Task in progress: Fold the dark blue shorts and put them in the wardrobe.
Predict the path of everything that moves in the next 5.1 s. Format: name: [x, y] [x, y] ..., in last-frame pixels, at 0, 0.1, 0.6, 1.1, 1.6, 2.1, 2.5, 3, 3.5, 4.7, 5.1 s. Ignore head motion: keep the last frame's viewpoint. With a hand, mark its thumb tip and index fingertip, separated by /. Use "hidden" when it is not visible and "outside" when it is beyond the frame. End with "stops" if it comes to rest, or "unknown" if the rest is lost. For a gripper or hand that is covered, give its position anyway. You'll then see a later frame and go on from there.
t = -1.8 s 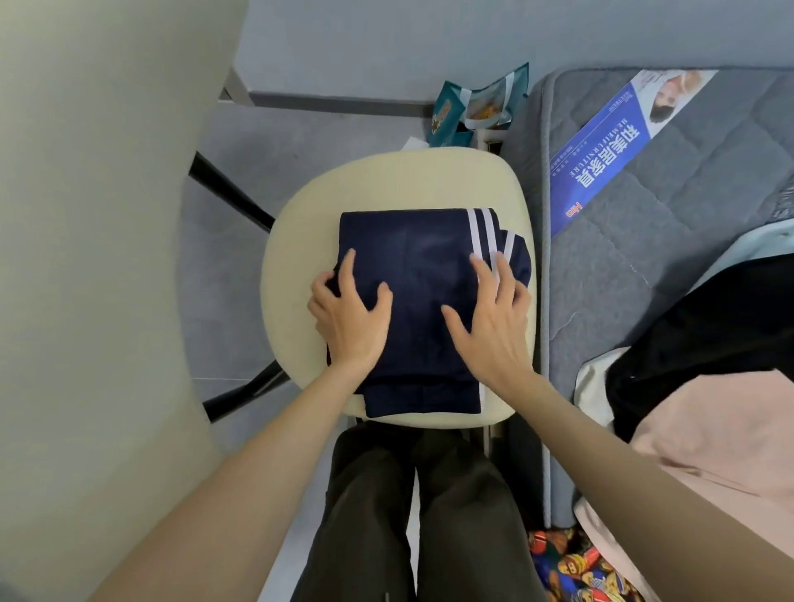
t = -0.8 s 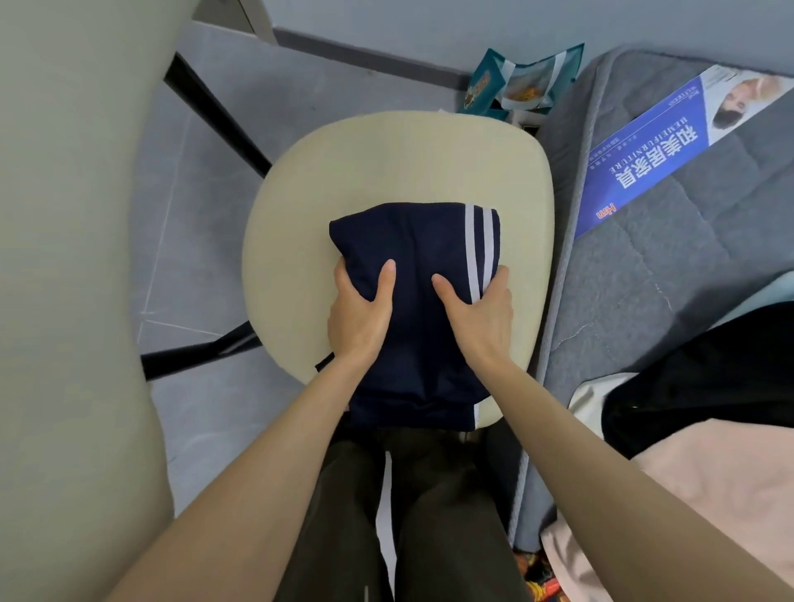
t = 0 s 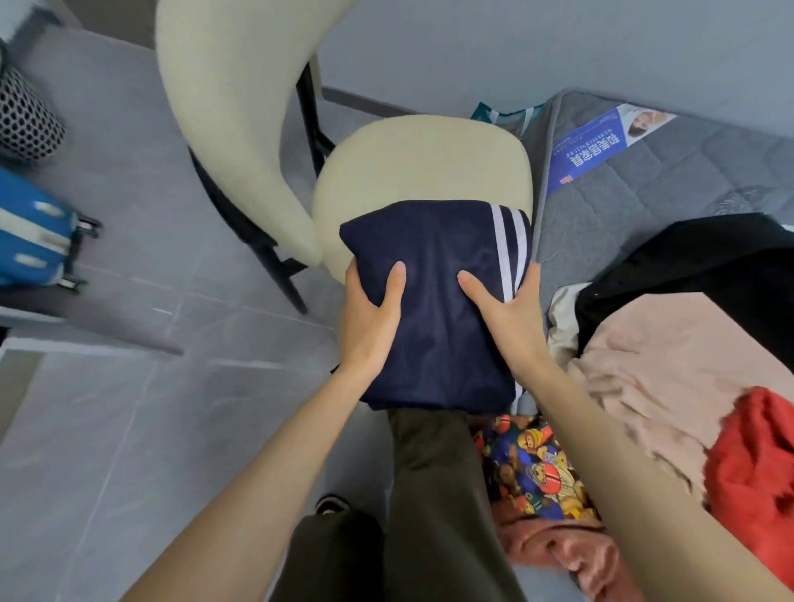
dark blue shorts with white stripes: [437, 305] [424, 334] [54, 486] hidden hidden hidden hidden hidden hidden hidden hidden
left hand: [401, 262]/[375, 243] [376, 292]/[352, 269] outside unknown
right hand: [459, 278]/[496, 266] [446, 305]/[487, 293] outside/[59, 379] unknown

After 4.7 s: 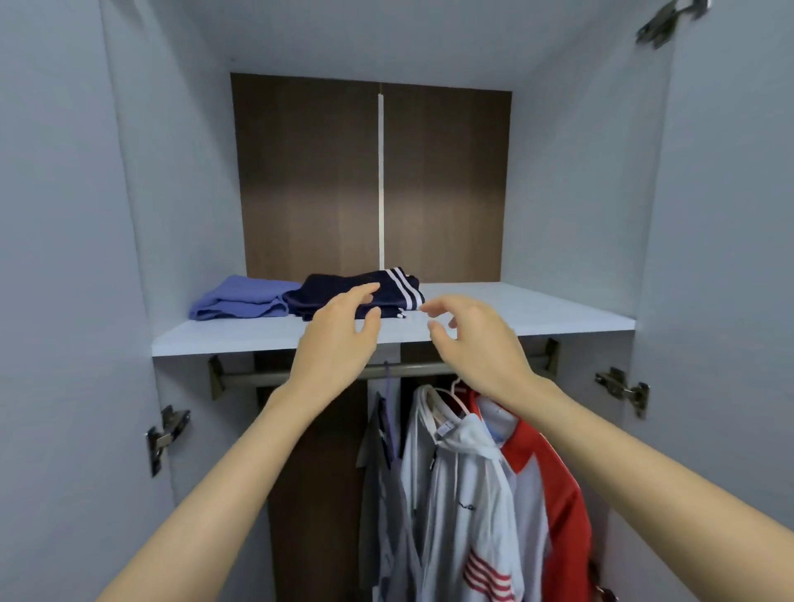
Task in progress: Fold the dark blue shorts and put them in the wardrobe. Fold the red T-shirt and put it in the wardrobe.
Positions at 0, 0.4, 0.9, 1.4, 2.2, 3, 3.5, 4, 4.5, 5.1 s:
left hand: [377, 305]/[377, 275] [550, 435]/[545, 374] unknown
right hand: [432, 319]/[421, 305] [653, 470]/[620, 429] unknown

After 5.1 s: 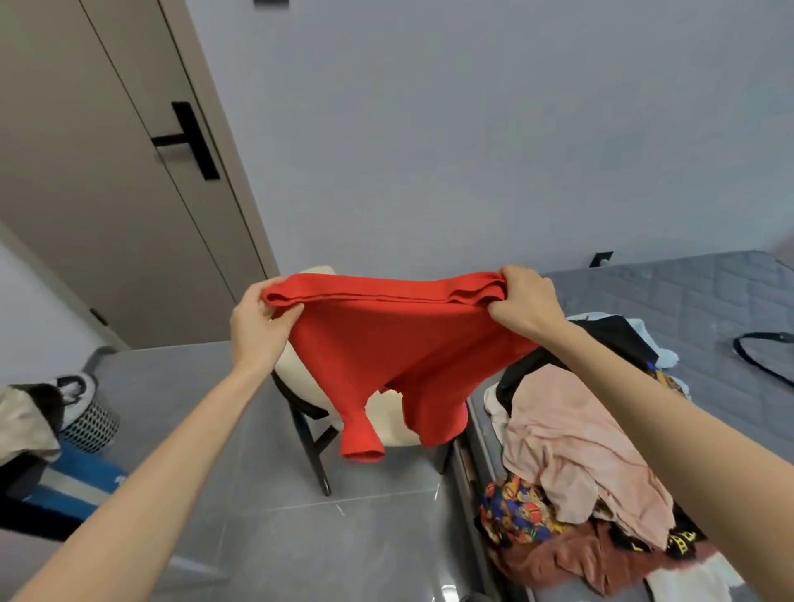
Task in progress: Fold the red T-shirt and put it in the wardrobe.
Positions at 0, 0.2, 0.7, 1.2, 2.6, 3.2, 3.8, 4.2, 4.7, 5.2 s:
red T-shirt: [397, 348] [408, 352] [423, 360] [412, 324] [411, 353] [408, 361] [413, 361] [422, 361] [416, 367] [405, 360]
left hand: [301, 308]/[287, 281] [291, 298]/[291, 288] [328, 295]/[334, 300] [341, 288]/[342, 289] [407, 355]/[407, 348] [440, 387]/[437, 385] [439, 388]/[435, 383] [445, 387]/[437, 380] [388, 419]/[366, 413] [358, 407]/[358, 408]
right hand: [497, 304]/[504, 297] [512, 309]/[514, 297] [494, 293]/[491, 296] [466, 280]/[455, 276] [474, 370]/[479, 370] [467, 396]/[454, 398] [464, 366]/[471, 365] [520, 358]/[517, 348] [429, 385]/[422, 382] [385, 391]/[377, 388]

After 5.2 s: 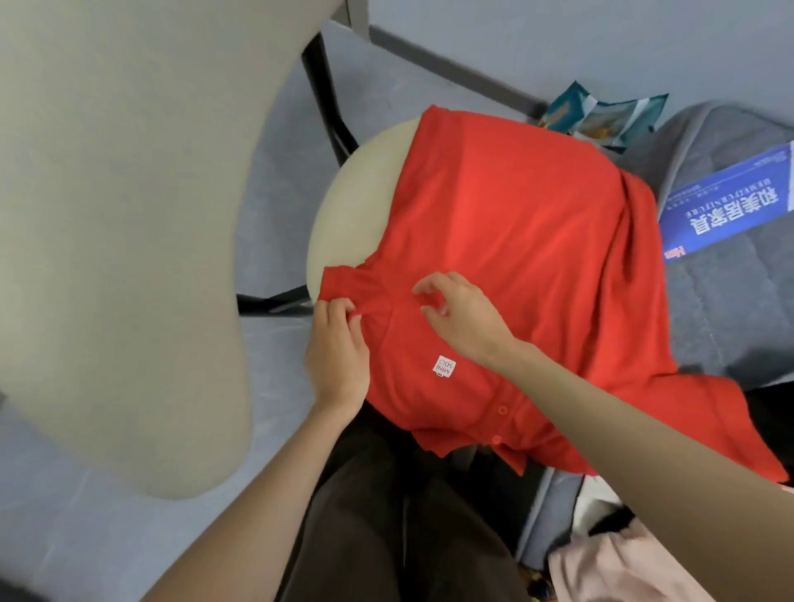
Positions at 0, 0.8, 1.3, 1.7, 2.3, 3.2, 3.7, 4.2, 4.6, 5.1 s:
red T-shirt: [509, 279] [486, 278] [501, 284] [506, 287] [501, 282] [502, 278] [490, 276] [496, 279] stops
left hand: [352, 312]/[352, 309] [324, 291]/[316, 277] [391, 245]/[382, 240] [378, 245]/[371, 236] [437, 163]/[428, 162] [464, 221]/[436, 179] [622, 440]/[620, 381] [643, 457]/[640, 446] [633, 458]/[632, 442] [643, 445]/[644, 435]
right hand: [425, 308]/[413, 288] [581, 350]/[588, 337] [634, 341]/[646, 349] [657, 362]/[668, 355] [642, 231]/[645, 241] [612, 289]/[618, 252] [652, 393]/[665, 389] [715, 396]/[689, 381] [709, 423]/[668, 375] [688, 369]/[693, 365]

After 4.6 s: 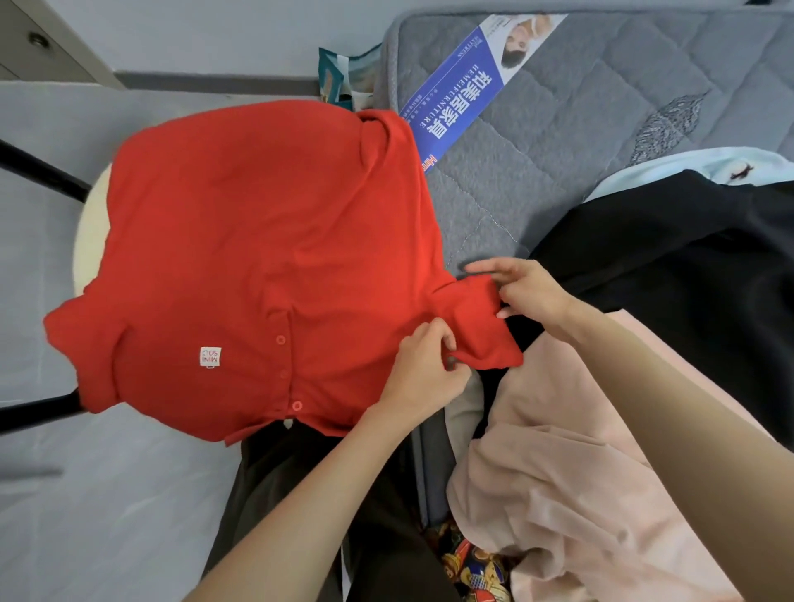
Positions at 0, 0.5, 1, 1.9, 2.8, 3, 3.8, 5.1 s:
red T-shirt: [275, 267] [274, 264] [258, 263] [230, 249] [250, 260] [262, 258] [280, 271] [234, 250]
left hand: [459, 364]/[452, 350] [463, 347]/[463, 337] [369, 345]/[365, 353] [86, 387]/[73, 417] [195, 345]/[199, 356] [201, 378]/[191, 345] [221, 418]/[216, 421] [114, 341]/[127, 332]
right hand: [513, 298]/[466, 274] [473, 260]/[483, 254] [378, 255]/[382, 229] [85, 297]/[71, 289] [229, 250]/[200, 248] [211, 305]/[203, 296] [333, 457]/[309, 384] [353, 341]/[347, 308]

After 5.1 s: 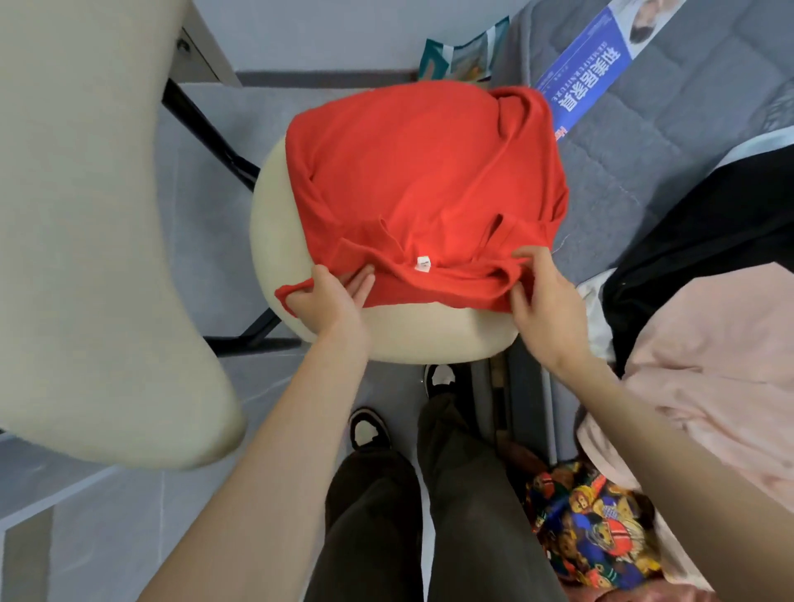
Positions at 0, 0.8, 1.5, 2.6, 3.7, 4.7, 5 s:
red T-shirt: [424, 199] [426, 168] [420, 215] [410, 187] [409, 188] [414, 204] [417, 202]
left hand: [326, 273]/[324, 270] [364, 259]/[371, 190] [351, 314]/[375, 304] [380, 206]/[361, 177] [363, 142]/[339, 156] [382, 201]/[368, 163] [404, 168]/[393, 136]
right hand: [516, 282]/[514, 252] [486, 254]/[471, 195] [550, 285]/[488, 282] [453, 200]/[447, 165] [470, 143]/[481, 126] [451, 210]/[459, 162] [449, 264]/[430, 229]

